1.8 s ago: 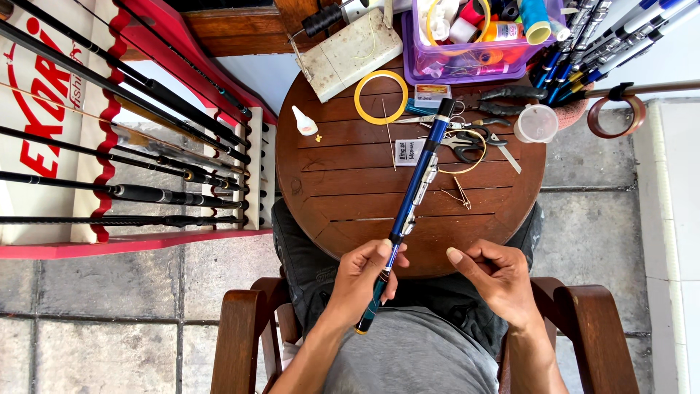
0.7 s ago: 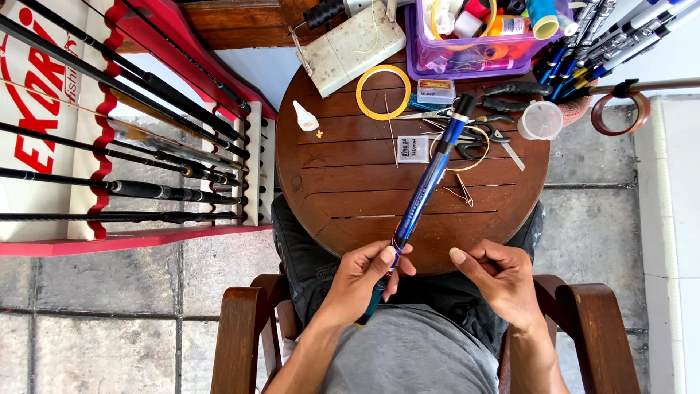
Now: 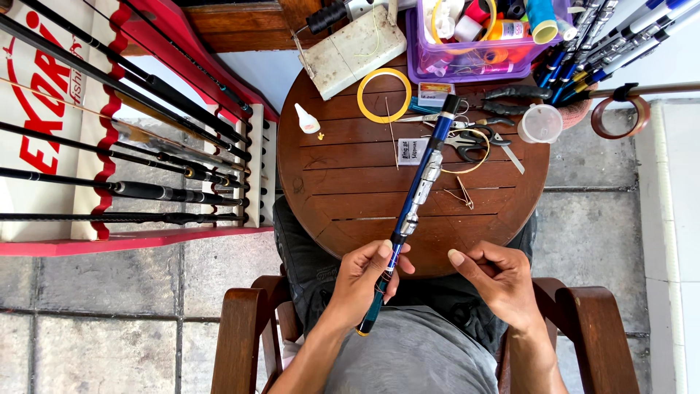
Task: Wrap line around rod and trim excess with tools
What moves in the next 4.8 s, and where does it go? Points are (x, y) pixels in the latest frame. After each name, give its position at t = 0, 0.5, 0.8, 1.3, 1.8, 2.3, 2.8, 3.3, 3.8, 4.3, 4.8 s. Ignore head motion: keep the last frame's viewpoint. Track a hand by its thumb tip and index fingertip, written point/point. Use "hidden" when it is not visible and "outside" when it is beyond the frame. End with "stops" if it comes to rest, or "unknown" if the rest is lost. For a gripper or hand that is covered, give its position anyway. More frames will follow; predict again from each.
blue telescopic fishing rod: (409, 210) (416, 204) (412, 206) (415, 204) (415, 173) (407, 156) (410, 154) (415, 177) (418, 193) (422, 198) (429, 199)
orange thread loop: (400, 239) (402, 232) (396, 238) hidden hidden hidden hidden hidden hidden (412, 223) (410, 222)
left hand: (388, 246)/(410, 251) (393, 249)/(411, 251) (411, 259)/(394, 244) (397, 243)/(411, 245) (402, 220)/(395, 219) (393, 196)/(392, 200) (392, 191)/(402, 195) (403, 219)/(401, 217) (399, 233)/(409, 231) (417, 252)/(403, 243) (406, 239)/(423, 239)
right hand: (453, 254)/(480, 281) (454, 251)/(480, 278) (452, 252)/(475, 278) (450, 249)/(475, 274) (443, 218)/(463, 238) (433, 197)/(452, 214) (434, 195)/(454, 211) (447, 214)/(468, 235) (454, 238)/(479, 261) (454, 242)/(483, 265) (447, 239)/(472, 263)

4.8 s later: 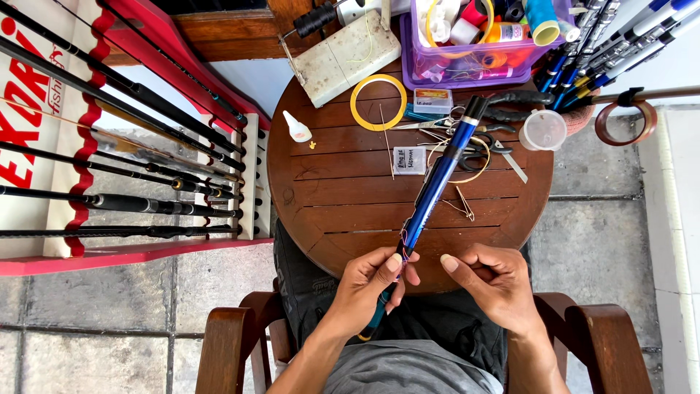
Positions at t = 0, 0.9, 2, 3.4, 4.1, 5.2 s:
blue telescopic fishing rod: (423, 214) (420, 211) (440, 225) (457, 198) (452, 199) (423, 208)
orange thread loop: (404, 240) hidden (421, 255) (431, 228) (415, 222) (403, 234)
left hand: (398, 259)/(418, 258) (411, 265)/(397, 257) (408, 272)/(432, 277) (404, 266)/(404, 255) (355, 225)/(354, 209) (404, 269)/(399, 232)
right hand: (444, 259)/(472, 286) (444, 258)/(469, 284) (437, 270)/(431, 256) (440, 223)/(437, 234) (438, 226)/(429, 231) (414, 239)/(400, 238)

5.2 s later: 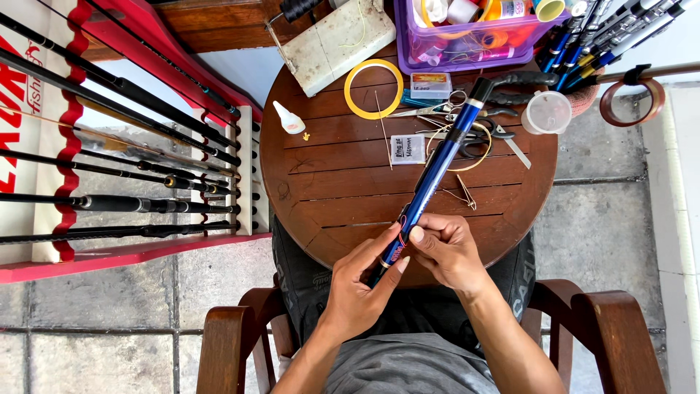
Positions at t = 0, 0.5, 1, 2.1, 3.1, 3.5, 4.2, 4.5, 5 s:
blue telescopic fishing rod: (422, 199) (397, 193) (392, 190) (381, 188) (372, 186) (386, 183) (392, 171) stops
black-handled scissors: (464, 138) (464, 138) (464, 138) (464, 138) (464, 138) (462, 139) (454, 214) (420, 272) (405, 252)
thin yellow tape ring: (459, 147) (459, 147) (459, 147) (458, 187) (458, 202) stops
small clear box with black lettering: (407, 149) (407, 149) (407, 149) (409, 182) stops
orange thread loop: (402, 228) (398, 230) (397, 231) (390, 228) (384, 229) (388, 231) (392, 228) (377, 223) (380, 215)
left hand: (404, 264)/(398, 225) (385, 258)/(378, 228) (379, 257)/(372, 229) (375, 253)/(366, 224) (366, 252)/(357, 223) (370, 249)/(365, 221) (365, 236)/(368, 207) stops
right hand: (414, 232)/(399, 231) (447, 187)/(438, 169) (487, 153)/(502, 142) (427, 205)/(433, 186) (434, 225)/(437, 193) (489, 161)/(474, 122) (461, 237)/(449, 198) (439, 290)/(391, 274) (416, 257)/(376, 256)

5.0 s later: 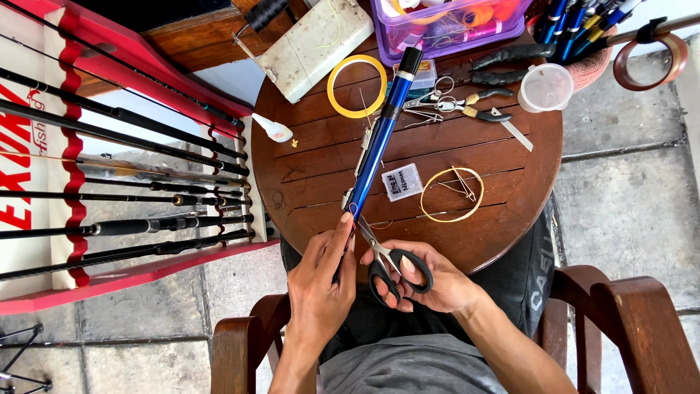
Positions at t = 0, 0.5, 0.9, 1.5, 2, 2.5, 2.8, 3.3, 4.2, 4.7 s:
blue telescopic fishing rod: (370, 171) (368, 175) (383, 188) (416, 188) (418, 179) (428, 142) (438, 121) (459, 113) (438, 146) (431, 155)
black-handled scissors: (387, 260) (444, 194) (466, 158) stops
orange thread loop: (361, 223) (356, 223) (336, 230) (355, 222) (356, 220) (407, 197) hidden hidden hidden (397, 197)
left hand: (347, 245)/(346, 216) (350, 249)/(345, 219) (361, 247)/(363, 219) (382, 250)/(397, 220) (384, 244)/(391, 213) (379, 228)/(387, 196) (380, 207)/(394, 175) (384, 193)/(407, 159) (387, 215)/(405, 177) (396, 218)/(403, 171)
right hand: (401, 264)/(365, 264) (448, 218)/(454, 172) (476, 176)/(476, 141) (397, 207)/(414, 225) (406, 211)/(410, 224) (435, 176)/(439, 180) (405, 156)/(417, 150) (440, 182)/(468, 184) (413, 175)/(438, 172) (408, 164)/(441, 171)

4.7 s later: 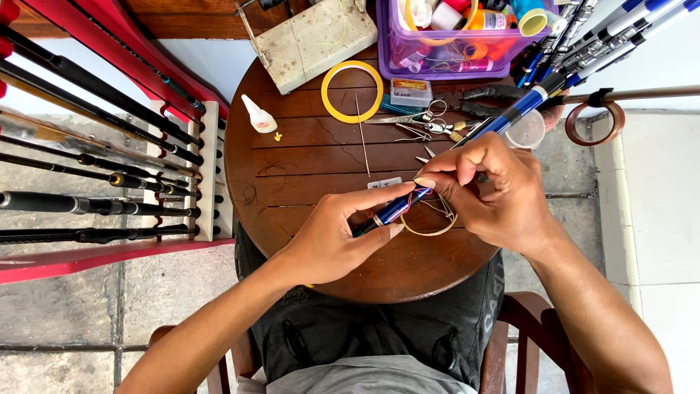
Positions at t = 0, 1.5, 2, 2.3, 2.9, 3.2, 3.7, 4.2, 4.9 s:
blue telescopic fishing rod: (448, 166) (454, 127) (492, 124) (518, 135) (429, 174) (326, 143) (276, 157) (343, 177) (326, 191)
orange thread loop: (407, 204) (421, 175) (439, 189) (476, 184) (371, 210) (341, 217) (303, 226) (341, 235) (347, 233)
left hand: (401, 226)/(414, 179) (383, 212)/(405, 159) (403, 225)/(430, 176) (431, 221)/(457, 181) (384, 249)/(398, 224) (317, 212)/(314, 183) (279, 222)/(266, 192) (331, 242)/(308, 206) (326, 250)/(313, 244)
right hand: (424, 172)/(460, 183) (445, 170)/(433, 188) (573, 104)/(433, 105) (573, 144)/(384, 134) (450, 258)/(412, 276) (374, 245)/(371, 253) (330, 237)/(335, 224) (460, 191)/(460, 188) (445, 123)/(455, 121)

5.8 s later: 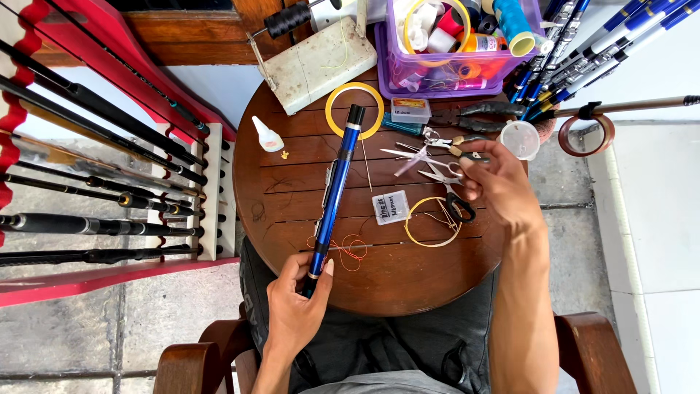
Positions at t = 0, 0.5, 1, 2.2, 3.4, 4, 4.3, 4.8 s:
blue telescopic fishing rod: (330, 211) (336, 215) (338, 212) (341, 209) (384, 174) (398, 195) (393, 196) (404, 204)
silver metal scissors: (421, 156) (438, 215) (468, 211) (537, 184) (429, 237) (485, 235) (481, 238) (478, 251)
orange thread loop: (348, 251) (347, 252) (347, 252) (346, 250) (329, 245) stops
left hand: (331, 267)/(323, 262) (336, 268)/(328, 261) (337, 270)/(329, 263) (343, 268)/(335, 262) (403, 244)/(393, 248) (395, 262)/(391, 251) (393, 264)/(385, 254) (397, 269)/(404, 258)
right hand: (463, 162)/(465, 152) (487, 197)/(487, 188) (517, 203)/(515, 195) (603, 215)/(608, 209) (434, 267)/(425, 245) (484, 239)/(479, 243) (473, 246)/(478, 245) (457, 251)/(453, 241)

